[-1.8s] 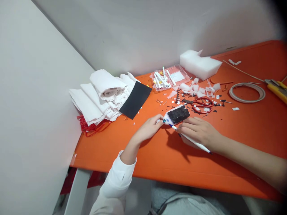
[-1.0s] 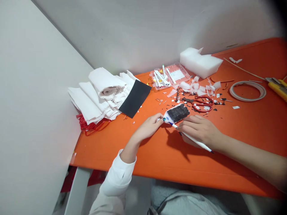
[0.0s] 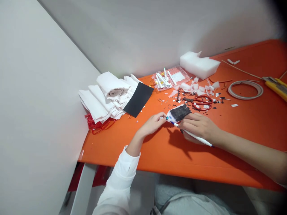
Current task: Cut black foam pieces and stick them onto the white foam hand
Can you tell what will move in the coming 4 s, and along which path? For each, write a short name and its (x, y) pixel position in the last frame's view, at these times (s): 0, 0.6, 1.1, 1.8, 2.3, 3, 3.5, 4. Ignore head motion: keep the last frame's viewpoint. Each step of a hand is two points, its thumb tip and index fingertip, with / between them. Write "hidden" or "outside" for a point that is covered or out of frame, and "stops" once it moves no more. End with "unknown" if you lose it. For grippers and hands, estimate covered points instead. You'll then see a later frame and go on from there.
white foam hand with black foam pieces: (178, 113) (178, 113) (178, 113) (176, 113) (168, 117) (164, 121) stops
white marker with blue tip: (192, 134) (192, 134) (193, 134) (194, 124) (187, 113) (172, 121) (176, 119) (178, 120)
white marker cap: hidden hidden hidden (156, 113) (153, 112) (147, 111) (148, 115) (150, 104)
left hand: (168, 119)/(168, 122) (167, 119)/(167, 122) (167, 118)/(166, 122) (161, 115)/(159, 105) (157, 113)/(159, 110) (151, 110)/(153, 113) (157, 115)/(159, 116) (160, 104)/(158, 106)
right hand: (183, 127)/(181, 130) (184, 127)/(181, 130) (183, 127)/(182, 130) (189, 126)/(182, 123) (181, 123)/(178, 113) (169, 133)/(169, 125) (175, 126)/(173, 121) (178, 127)/(175, 123)

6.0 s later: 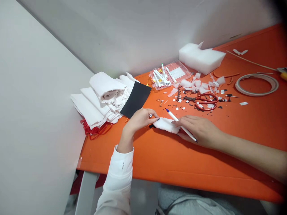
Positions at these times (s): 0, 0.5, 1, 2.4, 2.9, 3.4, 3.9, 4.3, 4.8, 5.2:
white foam hand with black foam pieces: (166, 125) (165, 125) (166, 127) (170, 113) stops
white marker with blue tip: (181, 125) (181, 125) (181, 127) (191, 108) (200, 112) (196, 106) (191, 112) (189, 119) (190, 129) (169, 116)
white marker cap: (151, 116) (145, 106) (155, 116) (143, 108) (153, 109) (161, 114) (165, 121) (168, 124) (169, 127) (160, 114)
left hand: (157, 119)/(159, 121) (150, 105)/(151, 101) (161, 119)/(165, 120) (151, 106)/(151, 108) (155, 108)/(158, 110) (163, 115)/(163, 120) (167, 122)/(166, 127) (166, 126)/(169, 131) (166, 128)/(169, 134) (154, 109)/(160, 107)
right hand: (180, 132)/(177, 129) (179, 132)/(176, 129) (181, 133)/(177, 131) (185, 114)/(182, 109) (197, 110)/(186, 111) (202, 100)/(202, 106) (194, 108)/(196, 114) (191, 116)/(191, 123) (194, 127)/(190, 132) (176, 111)/(173, 115)

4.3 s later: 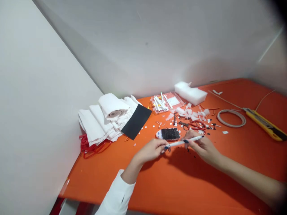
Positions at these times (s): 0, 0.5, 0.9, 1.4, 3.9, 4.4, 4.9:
white marker with blue tip: (185, 142) (183, 147) (175, 134) (168, 102) (174, 99) stops
white marker cap: (168, 146) (168, 149) (161, 135) hidden hidden hidden hidden
large white tissue sheet: hidden hidden hidden (103, 125) (20, 125) (22, 120) (71, 92)
left hand: (166, 148)/(168, 153) (165, 149)/(168, 155) (156, 131)/(160, 129) (126, 124)/(123, 118) outside (4, 132)/outside (57, 111)/(45, 106)
right hand: (187, 139)/(187, 146) (189, 150)/(186, 154) (174, 134)/(172, 137) (178, 101)/(171, 101) (109, 122)/(105, 115) (91, 106)/(83, 101) (149, 91)/(145, 70)

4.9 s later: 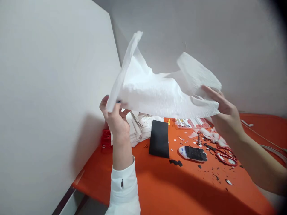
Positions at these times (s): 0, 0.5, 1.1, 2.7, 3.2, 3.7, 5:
large white tissue sheet: (161, 93) (225, 116) (231, 146) (209, 168) (231, 174) (241, 178) (241, 181)
left hand: (119, 103)/(110, 96) (166, 109)/(162, 110) (153, 126)/(154, 133) (143, 142)/(139, 141) (181, 142)/(176, 139) (219, 153)/(218, 141) (243, 150)/(242, 151)
right hand: (201, 106)/(203, 87) (285, 143)/outside (273, 152)/(280, 144) (263, 174)/(259, 173) (258, 169)/(264, 169) (255, 156)/(255, 150) (252, 161)/(247, 148)

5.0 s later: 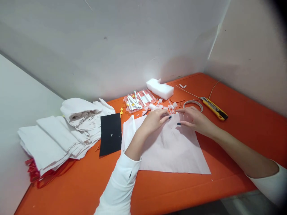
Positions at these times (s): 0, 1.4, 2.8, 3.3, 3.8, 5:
large white tissue sheet: (167, 146) (163, 142) (162, 147) (161, 148) (159, 144) (163, 147)
left hand: (170, 118)/(170, 119) (172, 134)/(171, 130) (164, 129)/(168, 128) (166, 116)/(166, 125) (159, 118)/(160, 123) (174, 123)/(171, 123)
right hand: (179, 123)/(175, 113) (184, 114)/(183, 113) (185, 112)/(184, 109) (193, 111)/(193, 98) (179, 124)/(182, 101) (182, 142)/(173, 112)

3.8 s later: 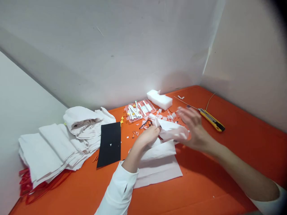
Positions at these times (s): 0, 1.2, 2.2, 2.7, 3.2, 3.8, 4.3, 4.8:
large white tissue sheet: (159, 155) (162, 158) (164, 164) (170, 163) (183, 171) (192, 200) (53, 119) (49, 135)
small white tissue piece: hidden hidden hidden hidden (202, 131) (186, 137) (187, 132) (181, 140)
left hand: (159, 128)/(160, 133) (173, 133)/(170, 133) (169, 141)/(172, 138) (187, 136)/(185, 146) (180, 129)/(180, 143) (181, 182)/(182, 172) (41, 126)/(55, 131) (109, 134)/(116, 131)
right hand: (178, 134)/(180, 112) (181, 153)/(172, 122) (177, 143)/(174, 146) (181, 136)/(186, 148) (195, 113)/(190, 123) (180, 136)/(177, 121) (180, 127)/(180, 119) (175, 135)/(174, 125)

